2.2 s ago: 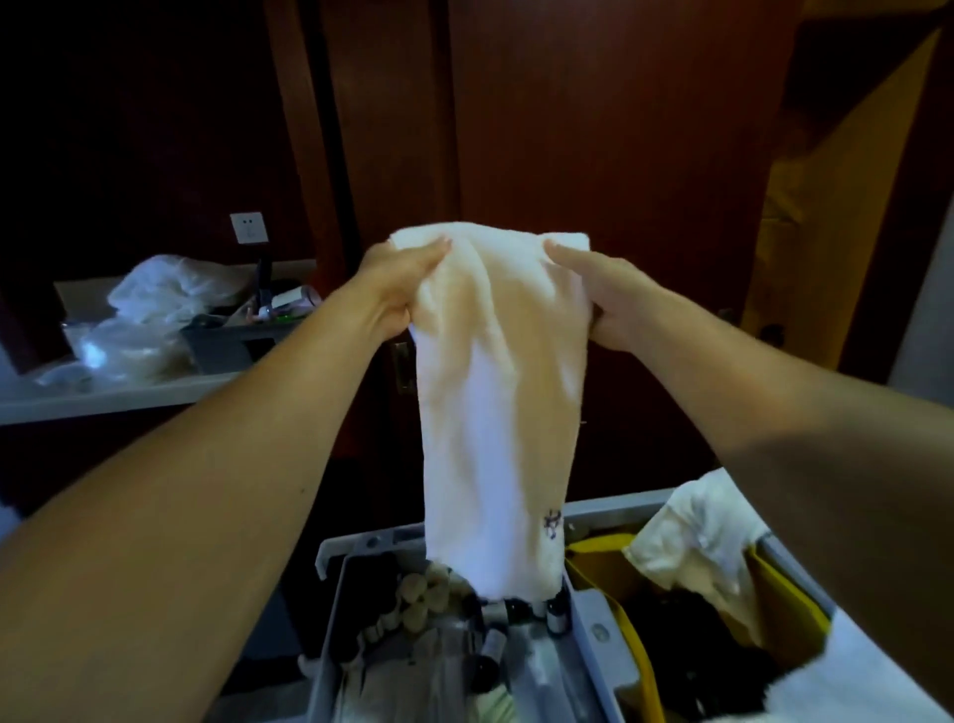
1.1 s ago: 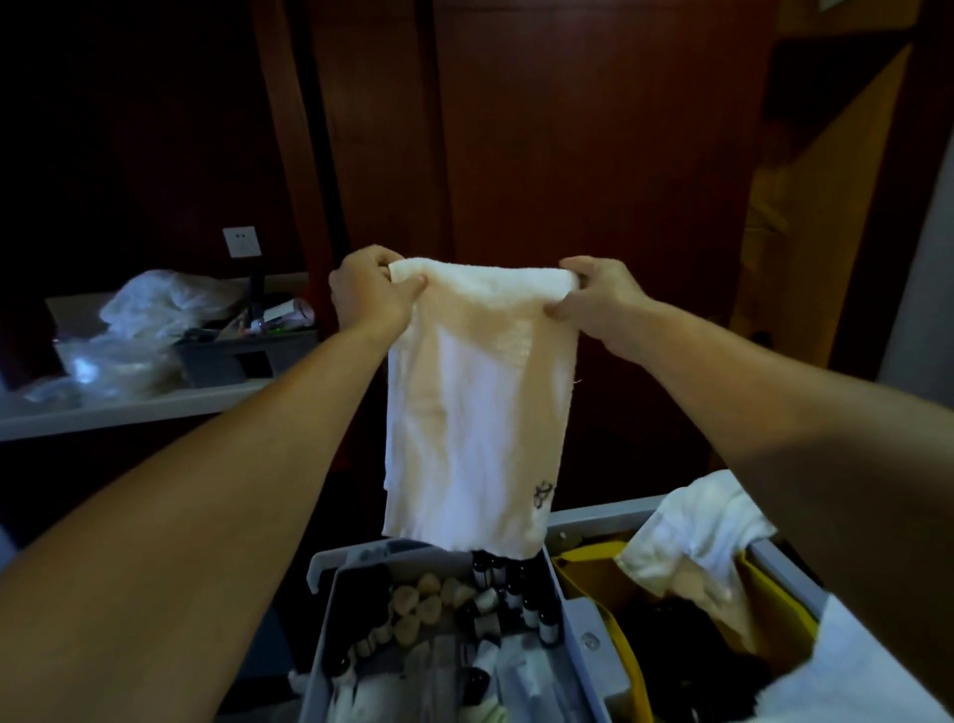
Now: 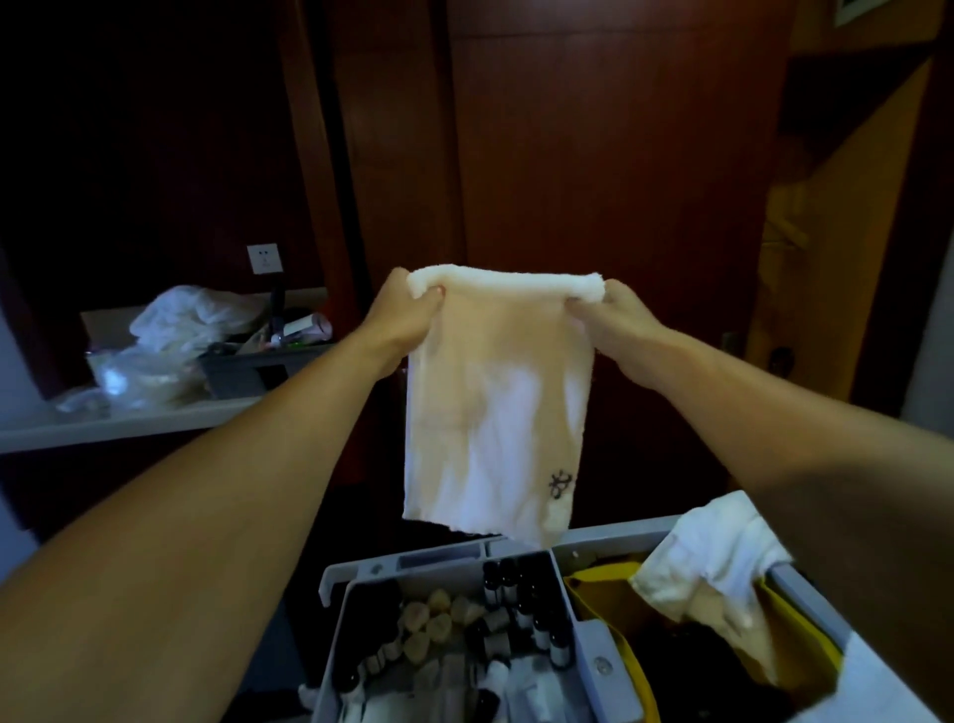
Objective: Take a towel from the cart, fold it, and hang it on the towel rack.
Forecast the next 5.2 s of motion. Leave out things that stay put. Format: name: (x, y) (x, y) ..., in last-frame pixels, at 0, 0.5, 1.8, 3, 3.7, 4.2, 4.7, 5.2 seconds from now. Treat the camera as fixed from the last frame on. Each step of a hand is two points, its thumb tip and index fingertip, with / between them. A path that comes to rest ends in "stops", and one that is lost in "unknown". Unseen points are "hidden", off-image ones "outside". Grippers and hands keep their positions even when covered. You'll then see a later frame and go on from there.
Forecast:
white towel with purple flower logo: (498, 400) (570, 459) hidden hidden hidden hidden hidden hidden
left hand: (440, 282)/(427, 279) (530, 340)/(506, 320) unknown
right hand: (562, 299)/(558, 304) (615, 310)/(617, 306) unknown

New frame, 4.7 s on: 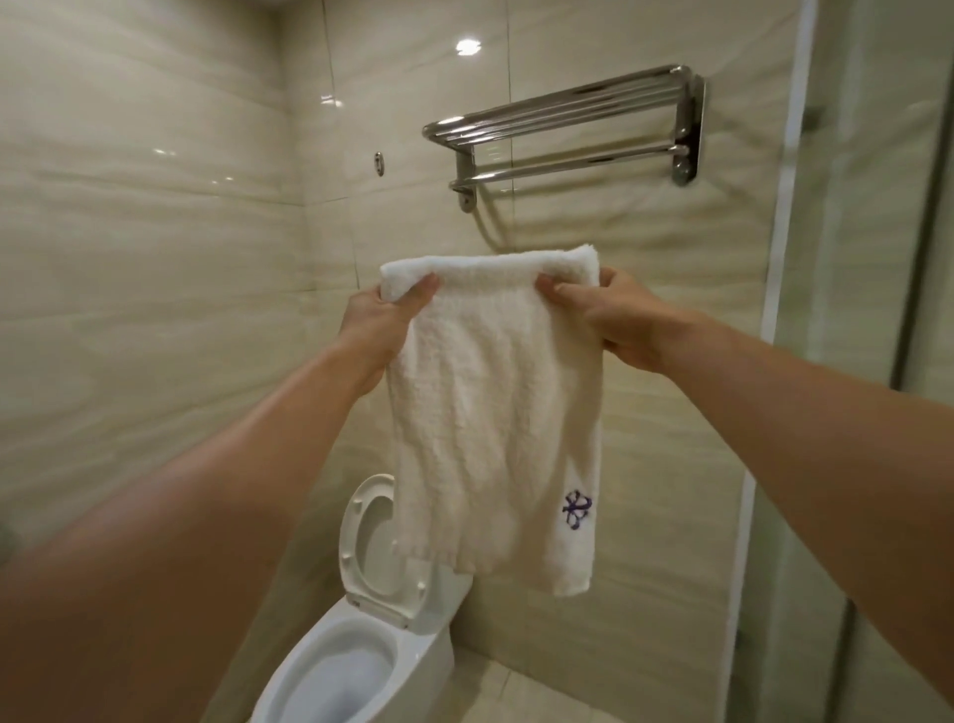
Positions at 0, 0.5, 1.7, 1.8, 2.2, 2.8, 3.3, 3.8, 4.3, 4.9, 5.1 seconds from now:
white towel with purple flower logo: (496, 414) (487, 336) (489, 236) (490, 230) (501, 231) (494, 229) (490, 226) (488, 223) (486, 225) (499, 220) (502, 213)
left hand: (439, 270)/(430, 289) (454, 242)/(454, 258) (450, 171)/(455, 165) (451, 165)/(455, 161) (466, 155)/(464, 155) (491, 159)/(494, 162) (482, 161)/(486, 171) (490, 184)/(476, 171) (472, 193)/(455, 167) (475, 164)/(468, 173) (475, 157)/(468, 166)
right hand: (539, 276)/(546, 278) (511, 247)/(521, 252) (505, 162)/(509, 164) (504, 154)/(509, 154) (513, 142)/(529, 149) (485, 167)/(493, 168) (482, 165)/(495, 165) (495, 192)/(497, 157) (496, 204)/(512, 175) (520, 162)/(518, 149) (517, 156)/(518, 156)

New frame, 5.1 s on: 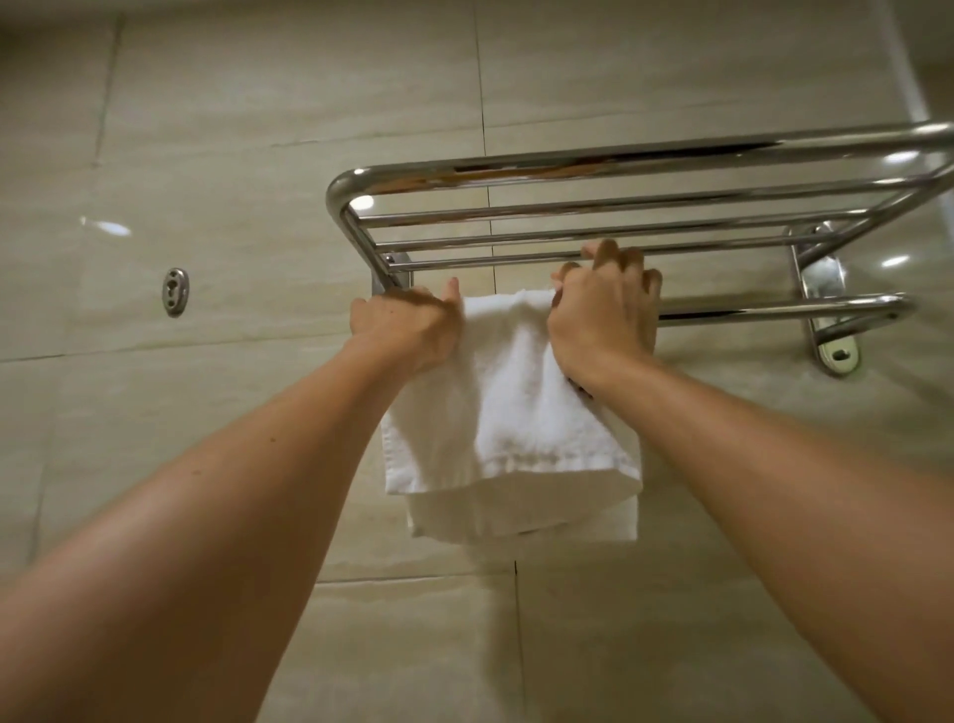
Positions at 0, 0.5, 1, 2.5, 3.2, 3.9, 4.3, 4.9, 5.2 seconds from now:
white towel with purple flower logo: (511, 410) (524, 409) (513, 416) (499, 389) (512, 379) (511, 417) (507, 412) (520, 414) (524, 407)
left hand: (450, 281)/(414, 304) (494, 288)/(480, 307) (503, 315)/(483, 286) (496, 460)/(483, 470) (391, 361)/(483, 377) (488, 376)/(490, 383) (403, 363)/(428, 359) (449, 348)/(456, 355) (443, 335)/(454, 347)
right hand: (575, 282)/(563, 286) (508, 282)/(531, 317) (530, 328)/(546, 279) (537, 399)/(519, 389) (509, 430)/(496, 433) (518, 366)/(536, 298) (525, 307)/(533, 319) (557, 298)/(575, 285) (593, 264)/(593, 262)

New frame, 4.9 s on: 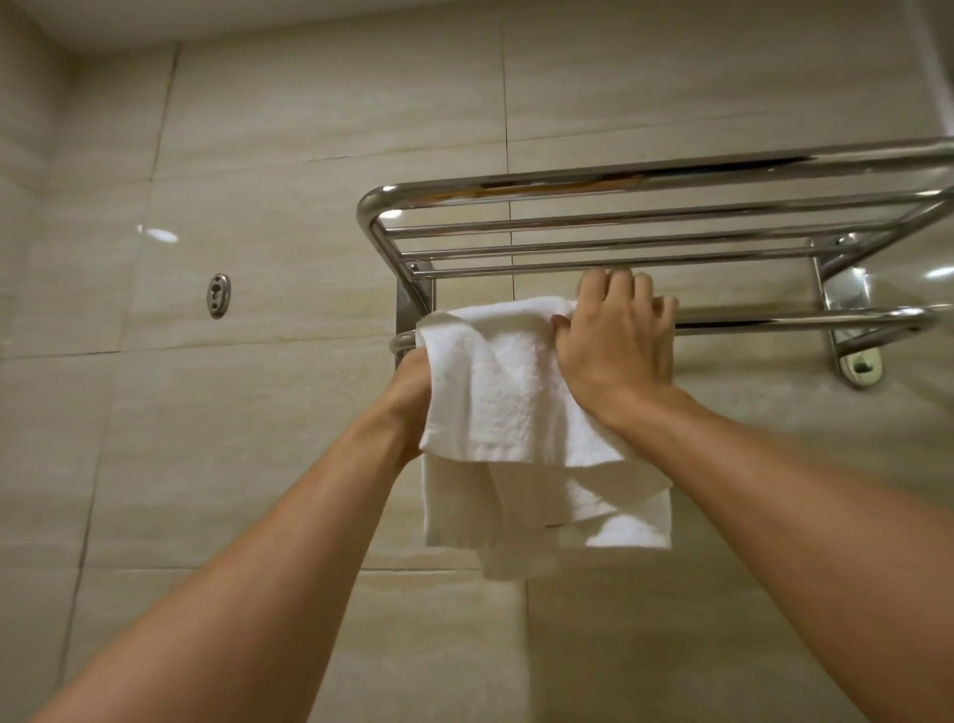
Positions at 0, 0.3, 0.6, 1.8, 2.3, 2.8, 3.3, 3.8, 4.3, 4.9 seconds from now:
white towel with purple flower logo: (532, 417) (537, 410) (522, 425) (526, 426) (523, 448) (525, 443) (529, 454) (516, 450) (543, 457) (527, 456)
left hand: (466, 353)/(472, 360) (461, 340)/(471, 352) (460, 348)/(450, 373) (420, 304)/(429, 332) (469, 310)/(444, 314) (442, 313)/(438, 284) (455, 297)/(465, 293) (469, 256)/(459, 281) (470, 283)/(454, 276) (431, 280)/(431, 255)
right hand: (570, 307)/(588, 295) (605, 275)/(606, 274) (577, 283)/(581, 287) (660, 275)/(664, 281) (506, 419)/(506, 362) (559, 308)/(571, 295) (604, 295)/(631, 352) (585, 281)/(566, 265) (568, 327)/(566, 277) (551, 302)/(567, 278)

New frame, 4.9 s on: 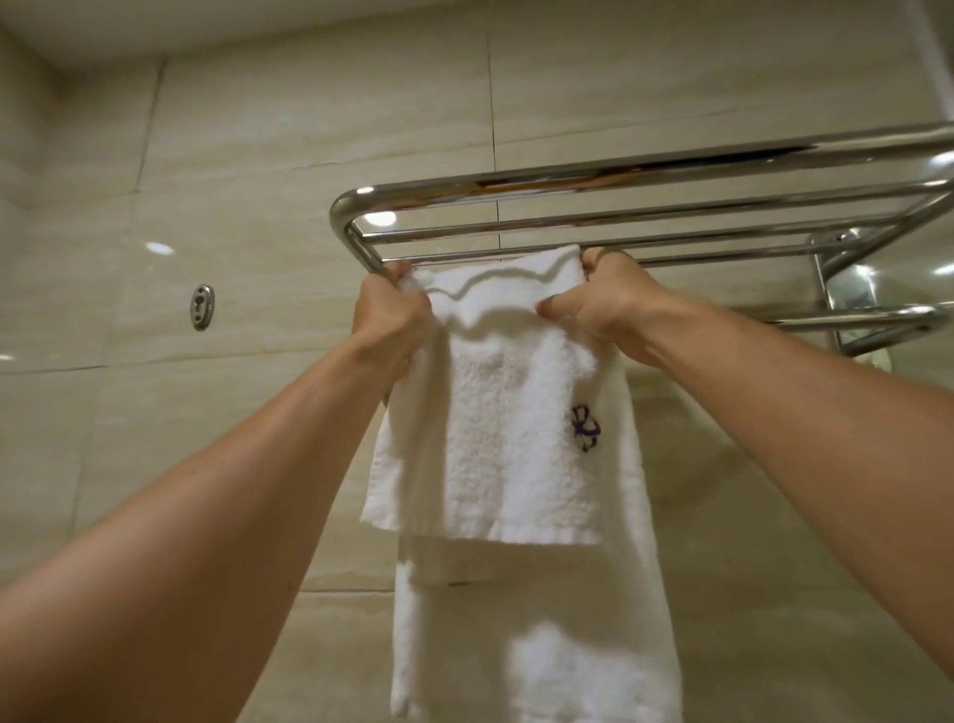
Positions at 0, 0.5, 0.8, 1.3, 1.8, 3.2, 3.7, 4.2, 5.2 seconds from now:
white towel with purple flower logo: (514, 470) (522, 484) (523, 486) (527, 491) (524, 483) (520, 488) (538, 440) (564, 416) (533, 368)
left hand: (411, 287)/(411, 261) (443, 299)/(443, 313) (448, 303)/(436, 314) (450, 304)/(437, 317) (450, 310)/(445, 329) (446, 300)/(432, 319) (453, 246)/(440, 277) (560, 361)/(568, 274) (569, 253)/(549, 279)
right hand: (535, 307)/(552, 281) (528, 278)/(536, 282) (510, 309)/(545, 289) (508, 436)/(498, 308) (544, 345)/(512, 326) (570, 421)/(600, 452) (555, 315)/(550, 313) (566, 296)/(556, 298) (567, 292)/(530, 300)

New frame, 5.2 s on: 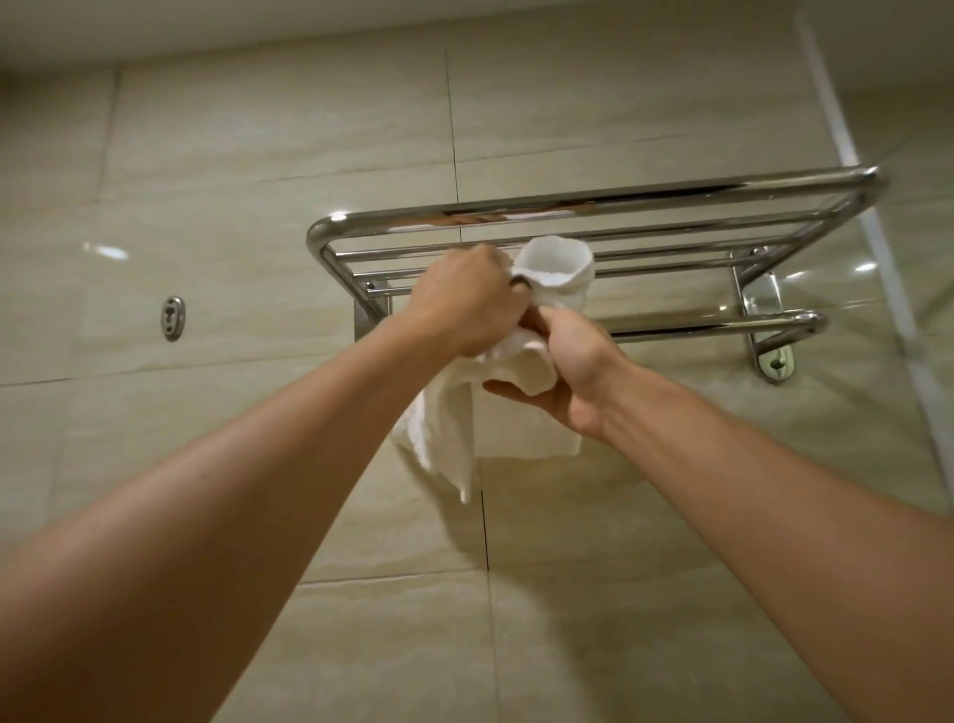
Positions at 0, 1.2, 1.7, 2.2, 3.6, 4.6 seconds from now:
white towel with purple flower logo: (492, 373) (510, 391) (503, 384) (503, 402) (465, 407) (486, 388)
left hand: (520, 275)/(504, 297) (504, 344)/(513, 290) (532, 334)/(513, 340) (526, 349)/(493, 346) (379, 350)/(383, 350) (472, 388)/(479, 384)
right hand: (518, 308)/(488, 315) (548, 303)/(558, 322) (529, 291)/(513, 267) (524, 333)/(515, 332) (533, 343)/(519, 346) (547, 332)/(530, 328)

